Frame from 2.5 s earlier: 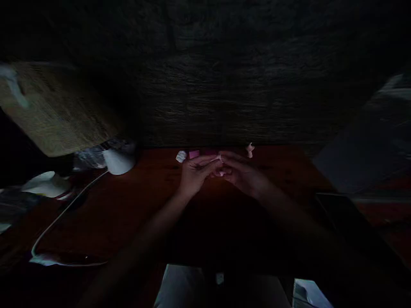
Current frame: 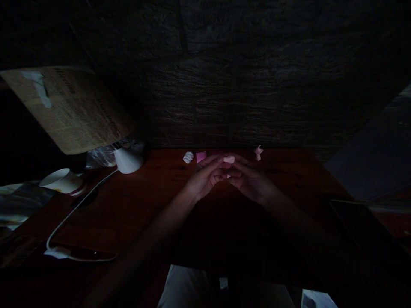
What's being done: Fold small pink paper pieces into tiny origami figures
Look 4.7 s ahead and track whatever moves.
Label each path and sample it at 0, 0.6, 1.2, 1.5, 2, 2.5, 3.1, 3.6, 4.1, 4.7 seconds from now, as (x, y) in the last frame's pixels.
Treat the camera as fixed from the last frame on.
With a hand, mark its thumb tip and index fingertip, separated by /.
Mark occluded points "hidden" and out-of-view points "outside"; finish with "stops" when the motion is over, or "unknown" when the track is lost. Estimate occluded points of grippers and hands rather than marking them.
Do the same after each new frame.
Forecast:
larger pale pink piece: (229, 159) (227, 161) (223, 162) (220, 164) (223, 162) (225, 158) (228, 155) (224, 155) (224, 161) (224, 162)
left hand: (226, 157)/(225, 158) (223, 156)/(223, 157) (222, 154)/(220, 157) (222, 153)/(219, 158) (225, 155)/(224, 161) (224, 157)/(226, 158) (228, 163)/(227, 156) (229, 161)/(229, 157) (232, 166)/(228, 161) (232, 168)/(228, 163)
right hand: (229, 161)/(226, 156) (229, 162)/(226, 156) (226, 161)/(224, 159) (221, 170)/(218, 162) (226, 167)/(222, 161) (229, 164)/(225, 159) (232, 164)/(226, 153) (231, 164)/(223, 159) (233, 164)/(222, 158) (231, 163)/(223, 162)

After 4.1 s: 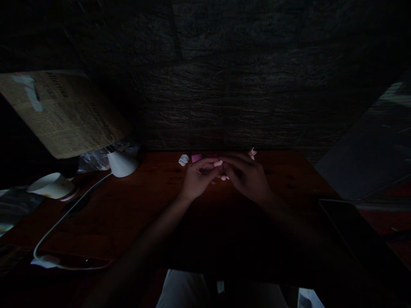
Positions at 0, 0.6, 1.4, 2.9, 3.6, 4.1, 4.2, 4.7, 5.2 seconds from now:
left hand: (226, 168)/(223, 162) (226, 169)/(222, 164) (220, 159)/(221, 168) (226, 166)/(229, 163) (226, 167)/(228, 163) (227, 168)/(228, 165) (227, 169)/(228, 166) (227, 168)/(227, 163) (224, 164)/(224, 160)

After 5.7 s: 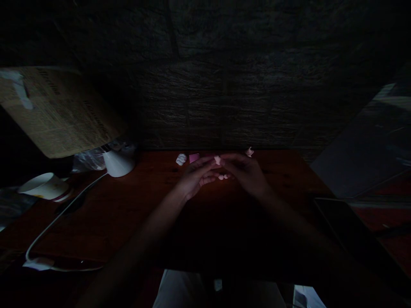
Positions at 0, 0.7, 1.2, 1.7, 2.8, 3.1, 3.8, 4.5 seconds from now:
larger pale pink piece: (218, 160) (216, 160) (223, 161) (220, 163) (238, 170) (238, 170) hidden hidden
small pale pink ball: (221, 177) (221, 177) (221, 177) (221, 177) (221, 176) (215, 168) hidden hidden
left hand: (216, 162)/(217, 157) (217, 160)/(219, 157) (223, 165)/(222, 161) (218, 164)/(219, 164) (222, 180)/(227, 179) (217, 171)/(220, 170) (219, 170)/(221, 173) (223, 172)/(221, 179)
right hand: (220, 162)/(217, 159) (218, 162)/(216, 162) (220, 162)/(218, 161) (219, 166)/(216, 163) (237, 171)/(234, 171) (241, 160)/(237, 161) (228, 173)/(223, 174) (231, 163)/(231, 159)

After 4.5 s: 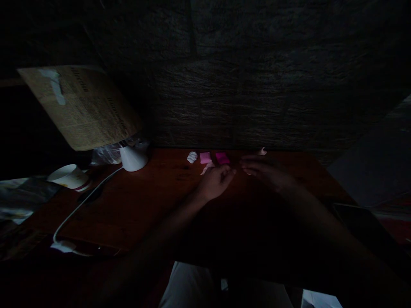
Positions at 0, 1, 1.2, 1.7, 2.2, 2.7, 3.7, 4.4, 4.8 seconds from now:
small pale pink ball: hidden (231, 183) (224, 190) stops
small pale pink ball: hidden (239, 163) (238, 160) (233, 158) (230, 163) (232, 164) (227, 161) stops
left hand: (235, 173)/(231, 180) (235, 187)/(235, 186) (230, 168)/(233, 168) (231, 163)/(233, 159) (232, 161)/(235, 160) stops
right hand: (244, 164)/(243, 160) (241, 161)/(239, 160) (242, 160)/(239, 157) (235, 163)/(236, 158) (232, 164)/(234, 160) stops

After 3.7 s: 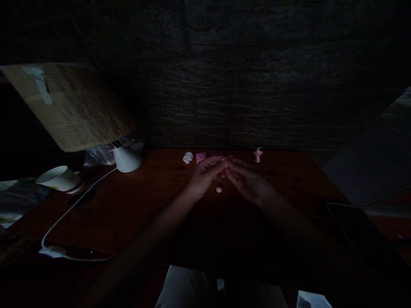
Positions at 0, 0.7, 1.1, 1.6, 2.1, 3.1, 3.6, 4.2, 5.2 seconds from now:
small pale pink ball: (223, 160) (227, 161) (225, 160) (213, 156) (216, 158) (214, 159) (219, 160) (225, 160) (220, 158)
left hand: (229, 162)/(229, 161) (229, 160)/(233, 160) (229, 160)/(232, 160) (223, 157)/(217, 158) (226, 160)/(221, 152) (219, 154)/(216, 153) (222, 156)/(222, 153) (229, 161)/(231, 153) (227, 159)/(231, 160)
right hand: (227, 163)/(231, 159) (228, 162)/(230, 157) (227, 164)/(232, 160) (237, 155)/(243, 155) (242, 153)/(247, 153) (258, 144)/(264, 150) (245, 150)/(249, 152) (227, 164)/(228, 163) (226, 165)/(226, 161)

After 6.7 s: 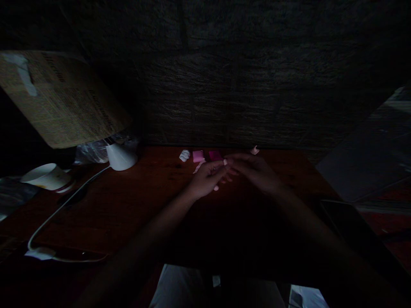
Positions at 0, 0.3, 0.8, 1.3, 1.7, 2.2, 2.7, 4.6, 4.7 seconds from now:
small pale pink ball: (225, 162) (229, 168) (230, 163) (232, 160) (232, 158) (249, 148) (243, 160) hidden (243, 164)
left hand: (233, 168)/(235, 172) (236, 176)/(237, 173) (235, 175)/(234, 172) (229, 163)/(231, 167) (229, 162)/(231, 165) (229, 163)/(230, 170) (228, 167)/(228, 169) (235, 190)/(230, 185) (234, 191)/(229, 186)
right hand: (227, 164)/(224, 162) (227, 169)/(225, 166) (227, 168)/(226, 166) (230, 164)/(227, 162) (229, 163)/(226, 160) (241, 153)/(241, 150) (243, 164)/(239, 163) unknown

